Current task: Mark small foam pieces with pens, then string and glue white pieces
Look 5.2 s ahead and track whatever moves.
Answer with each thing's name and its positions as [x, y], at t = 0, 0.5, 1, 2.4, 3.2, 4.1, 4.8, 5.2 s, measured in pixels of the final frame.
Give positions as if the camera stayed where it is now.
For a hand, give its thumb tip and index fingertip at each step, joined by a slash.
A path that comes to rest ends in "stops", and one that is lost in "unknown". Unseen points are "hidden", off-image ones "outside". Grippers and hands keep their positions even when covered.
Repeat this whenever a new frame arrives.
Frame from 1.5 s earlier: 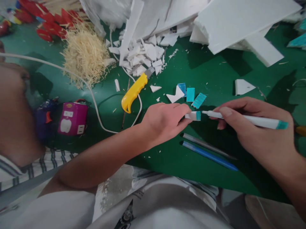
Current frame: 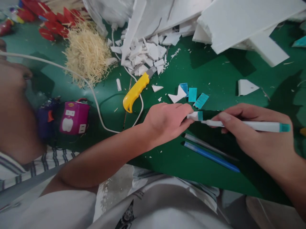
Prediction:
white marker with teal end: [249, 125] [241, 122] [244, 122] [242, 123] [245, 123] [244, 125] [244, 122] [246, 122]
right hand: [215, 112]/[217, 122] [212, 113]/[213, 118] [215, 112]/[216, 117] [213, 113]/[214, 119] [214, 111]/[214, 119] [211, 113]/[213, 122] [212, 112]/[213, 119] [213, 109]/[216, 118]

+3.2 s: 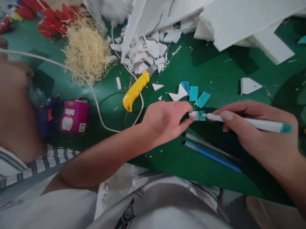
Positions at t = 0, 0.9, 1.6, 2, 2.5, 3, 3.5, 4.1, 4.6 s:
white marker with teal end: [249, 123] [248, 125] [248, 121] [250, 121] [244, 121] [263, 122] [262, 123] [258, 123] [247, 124]
small white and teal foam rectangle: [198, 116] [198, 115] [198, 115] [198, 115] [198, 115] [190, 118] [192, 117] [195, 116] [196, 117]
left hand: [189, 119]/[186, 115] [189, 119]/[186, 115] [189, 119]/[186, 115] [188, 120]/[186, 115] [189, 119]/[185, 114] [194, 122]/[178, 115] [192, 124]/[180, 116] [185, 120]/[183, 116] [186, 120]/[185, 116]
right hand: [217, 110]/[216, 118] [213, 112]/[215, 122] [214, 111]/[215, 119] [215, 107]/[218, 117] [214, 111]/[216, 119] [230, 105]/[225, 117] [228, 107]/[223, 118] [222, 111]/[221, 118] [215, 113]/[215, 122]

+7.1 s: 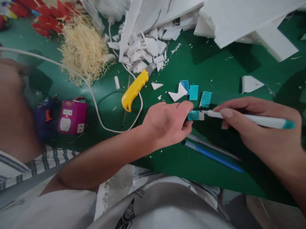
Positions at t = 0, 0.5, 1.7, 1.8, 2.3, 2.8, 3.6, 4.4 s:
white marker with teal end: [251, 119] [251, 123] [255, 118] [251, 117] [255, 119] [256, 121] [255, 118] [255, 116]
right hand: [218, 108]/[218, 115] [215, 111]/[216, 120] [221, 107]/[219, 114] [219, 108]/[220, 114] [221, 107]/[219, 116] [220, 105]/[219, 119] [220, 104]/[220, 115] [224, 102]/[221, 113]

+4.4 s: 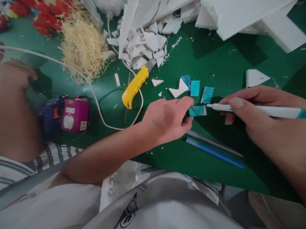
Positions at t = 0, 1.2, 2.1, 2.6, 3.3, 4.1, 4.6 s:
white marker with teal end: [258, 111] [258, 111] [259, 110] [261, 113] [264, 112] stops
left hand: [185, 116]/[186, 109] [185, 117]/[187, 110] [185, 116]/[186, 110] [186, 117]/[186, 111] [185, 117]/[187, 110] [202, 123]/[183, 111] [195, 123]/[194, 105]
right hand: [226, 97]/[223, 109] [224, 97]/[225, 110] [226, 97]/[225, 111] [227, 98]/[225, 111] [229, 99]/[224, 111] stops

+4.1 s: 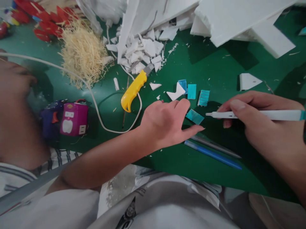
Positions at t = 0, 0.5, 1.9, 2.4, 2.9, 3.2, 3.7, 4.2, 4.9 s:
white marker with teal end: [257, 115] [257, 116] [243, 115] [248, 119] [248, 120] [244, 115] [246, 115] [247, 117] [245, 118]
left hand: [199, 126]/[181, 113] [193, 125]/[191, 107] [189, 120]/[189, 110] stops
right hand: [225, 102]/[219, 113] [224, 103]/[219, 114] [213, 107]/[214, 112] [211, 107]/[215, 118] [210, 107]/[214, 118] [210, 107]/[213, 113] [214, 104]/[214, 112] [211, 106]/[215, 116] [211, 109]/[213, 117]

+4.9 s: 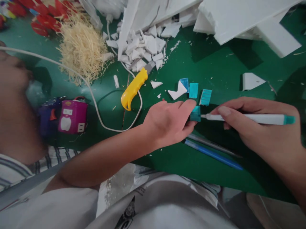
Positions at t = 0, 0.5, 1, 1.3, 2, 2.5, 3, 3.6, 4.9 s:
white marker with teal end: [250, 118] [245, 115] [248, 119] [249, 119] [246, 116] [248, 118] [242, 114] [245, 116] [255, 120]
right hand: [214, 109]/[216, 118] [212, 107]/[215, 110] [209, 107]/[213, 117] [210, 108]/[212, 117] [212, 107]/[214, 113] [212, 107]/[214, 115] [211, 106]/[212, 110] [212, 108]/[213, 111] [216, 110]/[218, 118]

